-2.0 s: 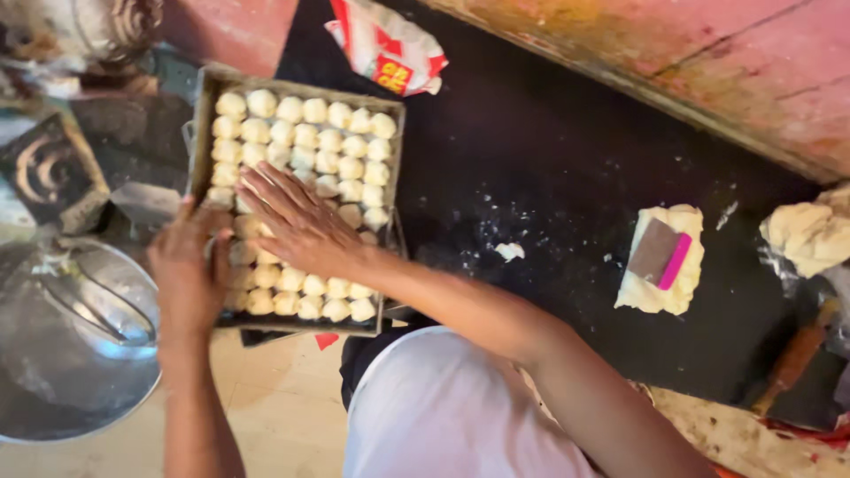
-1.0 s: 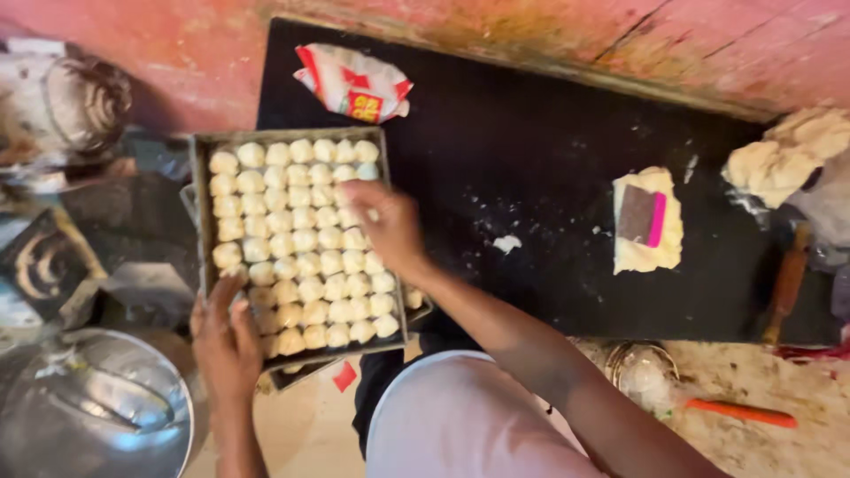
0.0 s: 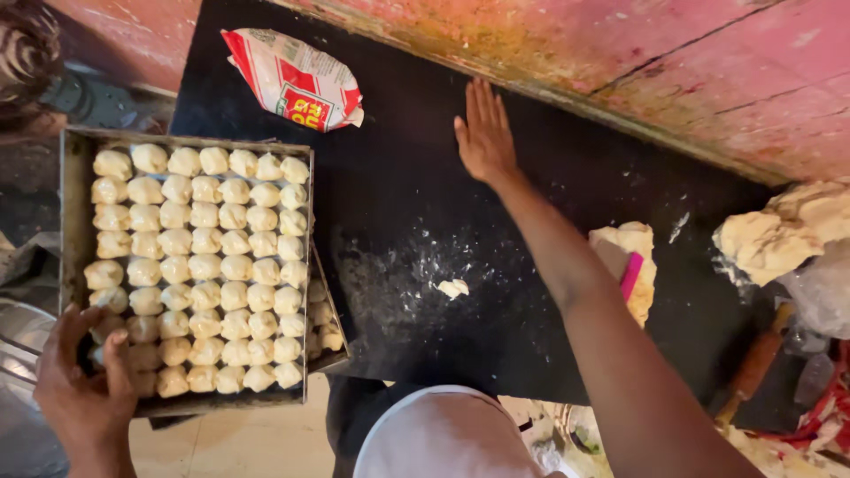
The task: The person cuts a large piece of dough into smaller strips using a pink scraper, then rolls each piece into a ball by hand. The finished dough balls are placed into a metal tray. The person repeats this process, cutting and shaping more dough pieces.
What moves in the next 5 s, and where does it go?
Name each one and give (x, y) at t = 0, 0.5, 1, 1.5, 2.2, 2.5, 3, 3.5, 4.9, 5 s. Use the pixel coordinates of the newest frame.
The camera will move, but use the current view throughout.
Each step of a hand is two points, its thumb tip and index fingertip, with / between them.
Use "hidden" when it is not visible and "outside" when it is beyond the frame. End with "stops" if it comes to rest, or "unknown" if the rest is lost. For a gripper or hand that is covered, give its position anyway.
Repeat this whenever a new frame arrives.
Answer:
left hand: (117, 337)/(82, 325) (90, 333)/(43, 306) outside outside (19, 378)/outside (31, 367)/outside outside outside outside outside
right hand: (457, 118)/(473, 82) (244, 227)/(265, 241) (139, 224)/(165, 166) (173, 387)/(144, 339) (175, 391)/(130, 379) (225, 319)/(211, 275) (104, 244)/(90, 189) (147, 291)/(137, 235) (175, 249)/(154, 205) (194, 297)/(173, 258)

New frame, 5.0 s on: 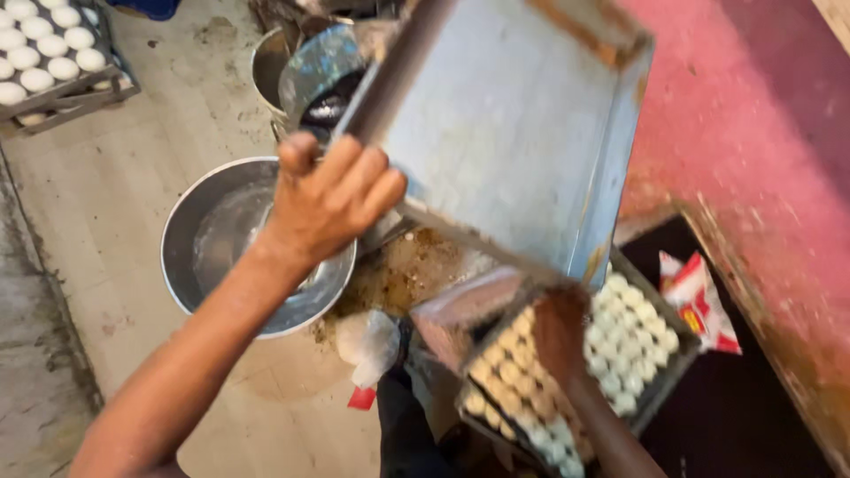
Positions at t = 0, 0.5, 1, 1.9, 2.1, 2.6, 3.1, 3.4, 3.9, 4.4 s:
metal baking tray: (498, 133) (581, 298) (684, 357) (647, 378) stops
left hand: (396, 168)/(379, 187) (459, 346)/(453, 368) (535, 363)/(527, 317) (457, 297)/(465, 293) (554, 393)/(561, 378) outside outside outside outside outside/(673, 472)
right hand: (525, 314)/(542, 284) (627, 434)/(621, 422) outside/(737, 437) outside outside outside outside outside outside outside

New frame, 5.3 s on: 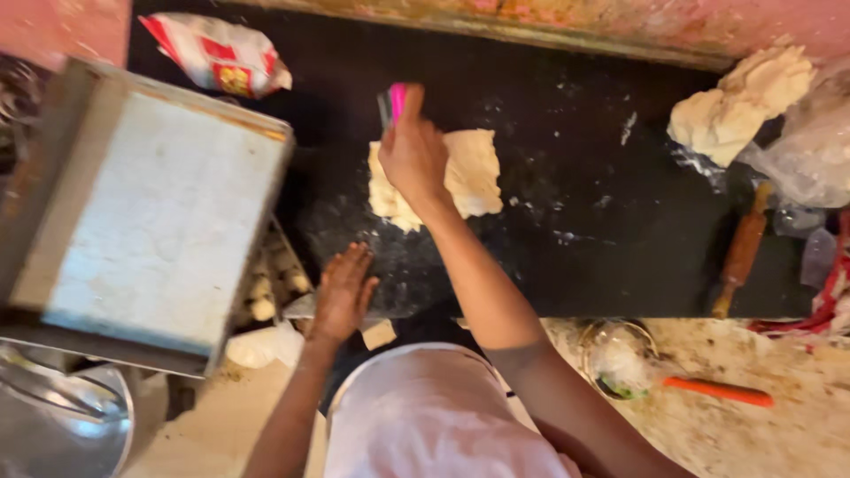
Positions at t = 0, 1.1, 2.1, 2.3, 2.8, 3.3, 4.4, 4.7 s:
pink-handled dough scraper: (394, 106) (420, 158) (467, 122) (469, 141) (497, 178) (474, 144) stops
dough strip: hidden (376, 180) (376, 180) (376, 180) (376, 180) (348, 199) (449, 261) (448, 260)
left hand: (375, 280)/(368, 255) (369, 283)/(364, 257) (372, 288)/(364, 261) (373, 282)/(362, 256) (373, 279)/(363, 255) (348, 216)/(331, 209) (391, 269)/(390, 258) (382, 274)/(376, 253)
right hand: (393, 131)/(416, 95) (422, 177)/(431, 149) (464, 141)/(469, 115) (465, 167)/(475, 139) (488, 186)/(499, 155) (361, 190)/(364, 146) (408, 319)/(433, 254) (381, 312)/(399, 265)

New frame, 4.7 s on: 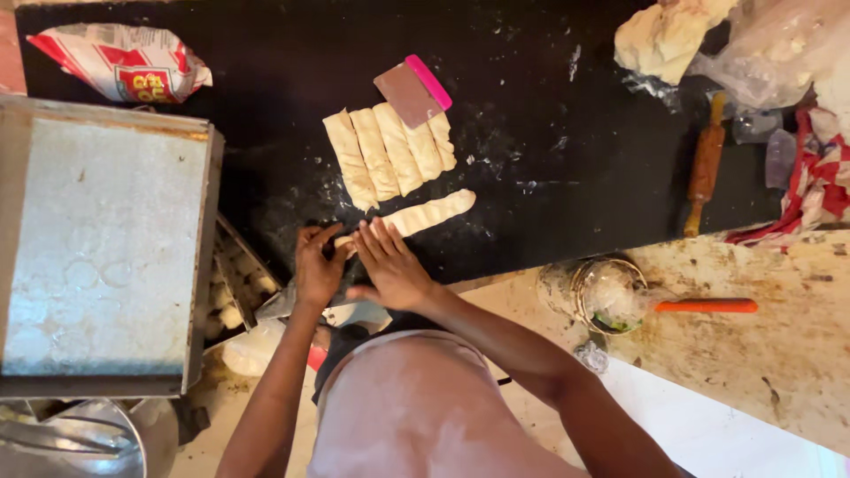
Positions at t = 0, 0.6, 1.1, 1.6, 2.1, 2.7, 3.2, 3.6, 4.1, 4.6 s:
pink-handled dough scraper: (413, 92) (389, 133) (399, 204) (465, 189) (405, 115) stops
small dough piece: hidden hidden (337, 226) (341, 208) (354, 220) (337, 219) (300, 239) (215, 312) outside outside
left hand: (349, 245)/(340, 225) (349, 261)/(357, 238) (335, 229)/(334, 226) (340, 226)/(342, 209) (353, 225)/(354, 206) (335, 225)/(331, 212) (298, 244)/(290, 220) (229, 329)/(224, 282) outside (14, 335)/outside
right hand: (353, 282)/(364, 233) (396, 165)/(410, 126) (401, 212)/(411, 184) (462, 197)/(473, 177) (367, 220)/(356, 201) (360, 240)/(372, 229) (324, 269)/(312, 262) (220, 299)/(185, 263) outside (327, 179)/(328, 175)

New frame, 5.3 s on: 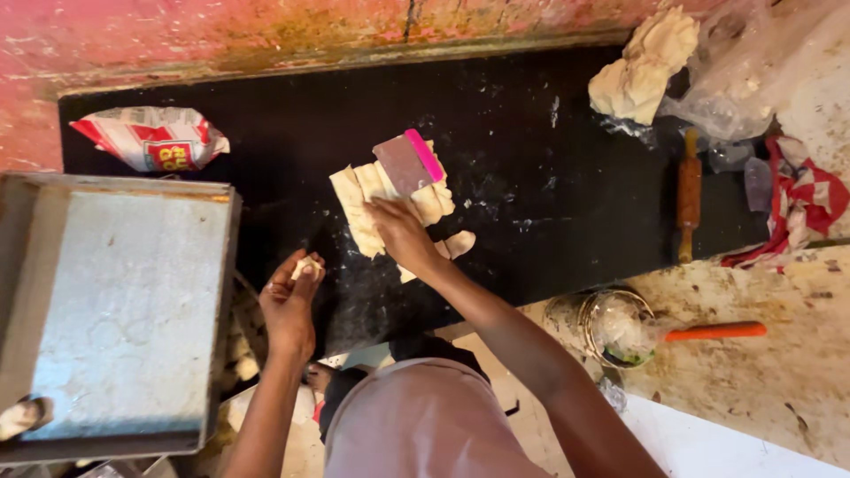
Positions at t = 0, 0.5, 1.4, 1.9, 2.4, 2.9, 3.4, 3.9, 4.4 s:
small dough piece: (307, 270) (330, 261) (335, 257) (314, 252) (254, 276) (148, 342) (40, 408) (41, 420) (43, 433)
small dough piece: (406, 272) (406, 272) (406, 272) (406, 272) (406, 272) (406, 272) (406, 272) (405, 281) (404, 290)
left hand: (310, 269)/(305, 255) (339, 264)/(332, 247) (345, 265)/(345, 237) (320, 261)/(317, 248) (262, 289)/(251, 250) (67, 400)/(34, 352) (1, 426)/outside (78, 359)/(57, 345) (365, 281)/(360, 272)
right hand: (377, 224)/(364, 206) (442, 215)/(443, 205) (369, 283)/(354, 258) (365, 285)/(365, 283) (288, 310)/(267, 299) (143, 411)/(115, 418) (70, 391)/(50, 390) (418, 252)/(427, 252) (391, 282)/(390, 265)

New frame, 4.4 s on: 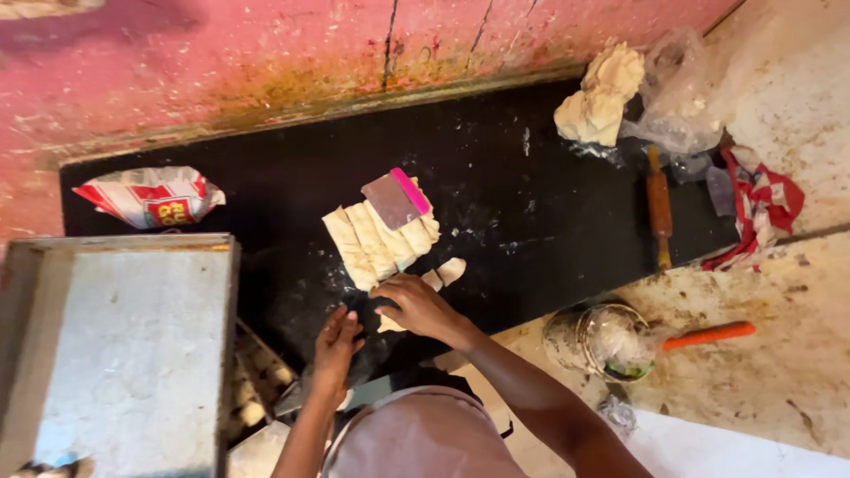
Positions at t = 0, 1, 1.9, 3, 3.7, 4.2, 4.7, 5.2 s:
small dough piece: (390, 320) (347, 260) (352, 260) (221, 340) outside hidden hidden hidden
small dough piece: (430, 280) (430, 280) (430, 280) (430, 280) (430, 280) (430, 280) (399, 301) (389, 280)
left hand: (353, 315)/(348, 307) (346, 280)/(337, 256) (354, 276)/(352, 249) (221, 341)/(228, 308) outside (91, 437)/(74, 414) (396, 334)/(381, 294) (388, 294)/(394, 271)
right hand: (377, 313)/(375, 297) (353, 261)/(347, 217) (366, 294)/(365, 271) (257, 351)/(241, 343) outside (296, 320)/(290, 305) (414, 296)/(404, 286) (404, 286)/(394, 257)

